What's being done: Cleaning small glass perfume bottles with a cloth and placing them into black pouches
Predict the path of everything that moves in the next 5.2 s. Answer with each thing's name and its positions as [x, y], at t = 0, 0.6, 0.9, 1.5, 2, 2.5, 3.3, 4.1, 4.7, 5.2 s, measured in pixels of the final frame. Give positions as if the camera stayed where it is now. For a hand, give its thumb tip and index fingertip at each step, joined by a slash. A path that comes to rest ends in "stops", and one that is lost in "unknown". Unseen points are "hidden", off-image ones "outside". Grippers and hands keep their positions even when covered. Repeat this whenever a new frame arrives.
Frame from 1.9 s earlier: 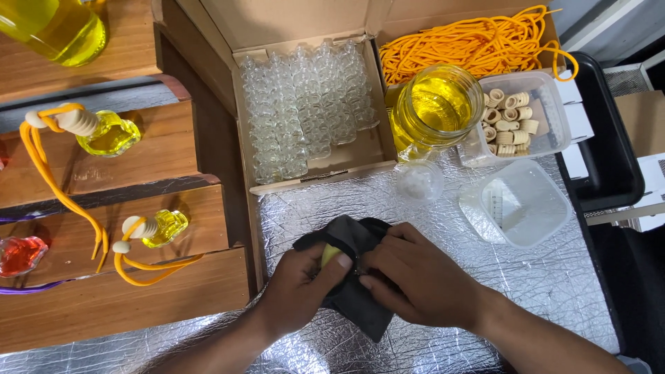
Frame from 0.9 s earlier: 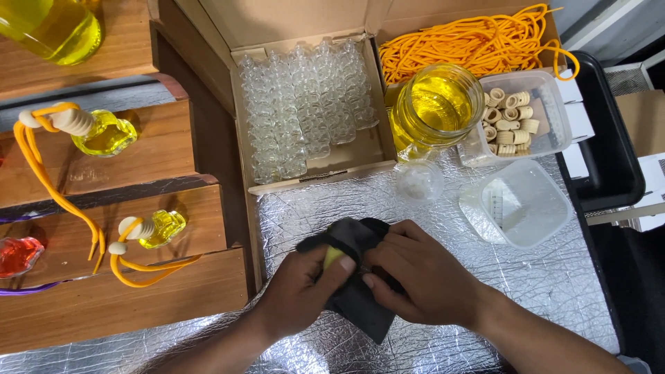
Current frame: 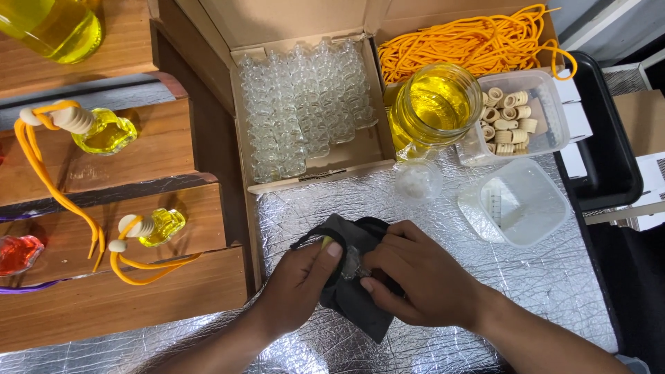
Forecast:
small clear glass bottle: [352, 266] [354, 266] [354, 269] [356, 275] [356, 279] [357, 284] [357, 281] hidden hidden hidden
left hand: [336, 247]/[330, 280] [338, 254]/[332, 283] [354, 269]/[353, 274] [343, 259]/[331, 289] [355, 279]/[339, 297] [341, 267]/[323, 298] [340, 265]/[332, 295] [347, 272]/[341, 289] [351, 277]/[350, 292] [352, 274]/[342, 291]

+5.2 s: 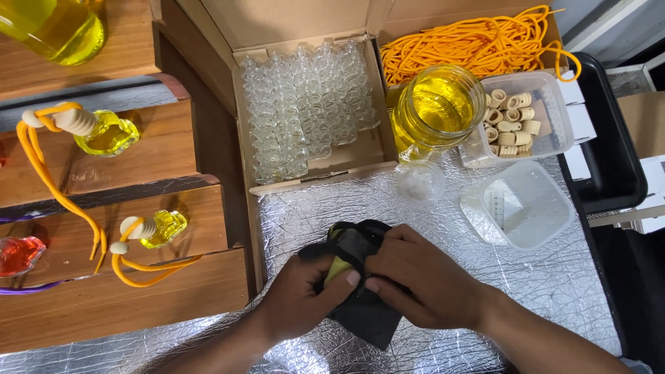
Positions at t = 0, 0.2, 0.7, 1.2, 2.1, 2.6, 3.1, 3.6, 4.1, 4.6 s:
small clear glass bottle: hidden hidden hidden [360, 263] [357, 272] [356, 277] [355, 261] [356, 262] hidden hidden
left hand: [353, 275]/[343, 293] [358, 282]/[354, 285] [361, 279]/[364, 261] [340, 258]/[338, 277] [357, 284]/[353, 280] [343, 266]/[331, 288] [339, 252]/[332, 273] [340, 255]/[332, 276] [351, 266]/[345, 284] [355, 271]/[357, 270]
right hand: [372, 286]/[366, 282] [377, 276]/[375, 275] [375, 266]/[375, 265] [371, 268]/[364, 261] [371, 274]/[368, 266] [367, 278]/[362, 270] [367, 270]/[367, 263] [371, 268]/[370, 265] [369, 276]/[377, 275] [372, 275]/[382, 275]

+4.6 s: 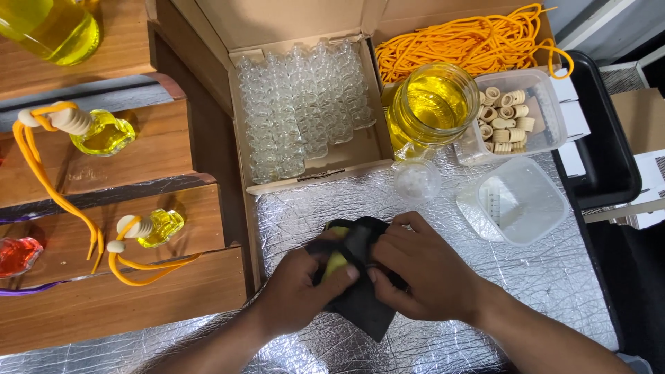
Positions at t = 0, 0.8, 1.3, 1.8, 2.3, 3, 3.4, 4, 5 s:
small clear glass bottle: hidden [354, 272] [360, 273] [358, 271] [360, 270] [356, 262] [355, 256] [357, 256] [352, 262]
left hand: [354, 269]/[356, 268] [339, 251]/[327, 281] [344, 275]/[341, 284] [344, 261]/[325, 279] [348, 261]/[336, 279] [337, 259]/[341, 270] [338, 256]/[354, 247] [341, 265]/[347, 262] [333, 258]/[351, 244]
right hand: [370, 272]/[380, 272] [367, 276]/[372, 276] [369, 273]/[374, 273] [368, 274]/[371, 274] [369, 272]/[374, 273] [373, 267]/[374, 264] [373, 262]/[370, 257] [377, 253]/[363, 248] [374, 264]/[368, 265]

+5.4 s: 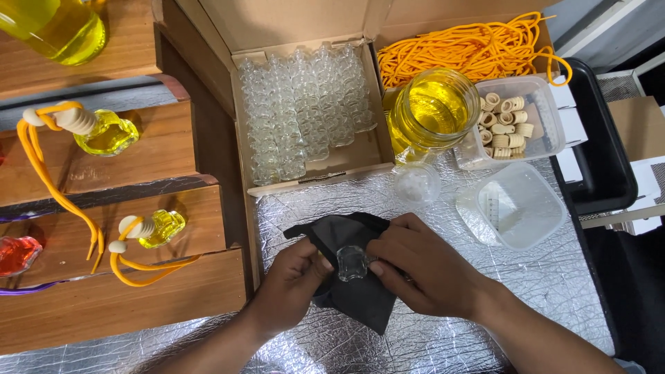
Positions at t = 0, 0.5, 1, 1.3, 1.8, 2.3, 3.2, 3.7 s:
left hand: [331, 257]/[351, 247] [335, 259]/[352, 246] [343, 264]/[359, 251] [333, 257]/[351, 249] [336, 256]/[344, 272] [342, 263]/[360, 250] [349, 271]/[353, 271] [340, 268]/[333, 287]
right hand: [374, 267]/[368, 264] [376, 256]/[368, 252] [373, 262]/[370, 261] [374, 266]/[369, 264] [372, 268]/[367, 262] [375, 264]/[366, 252] [360, 288]/[365, 285] [358, 296]/[355, 285]

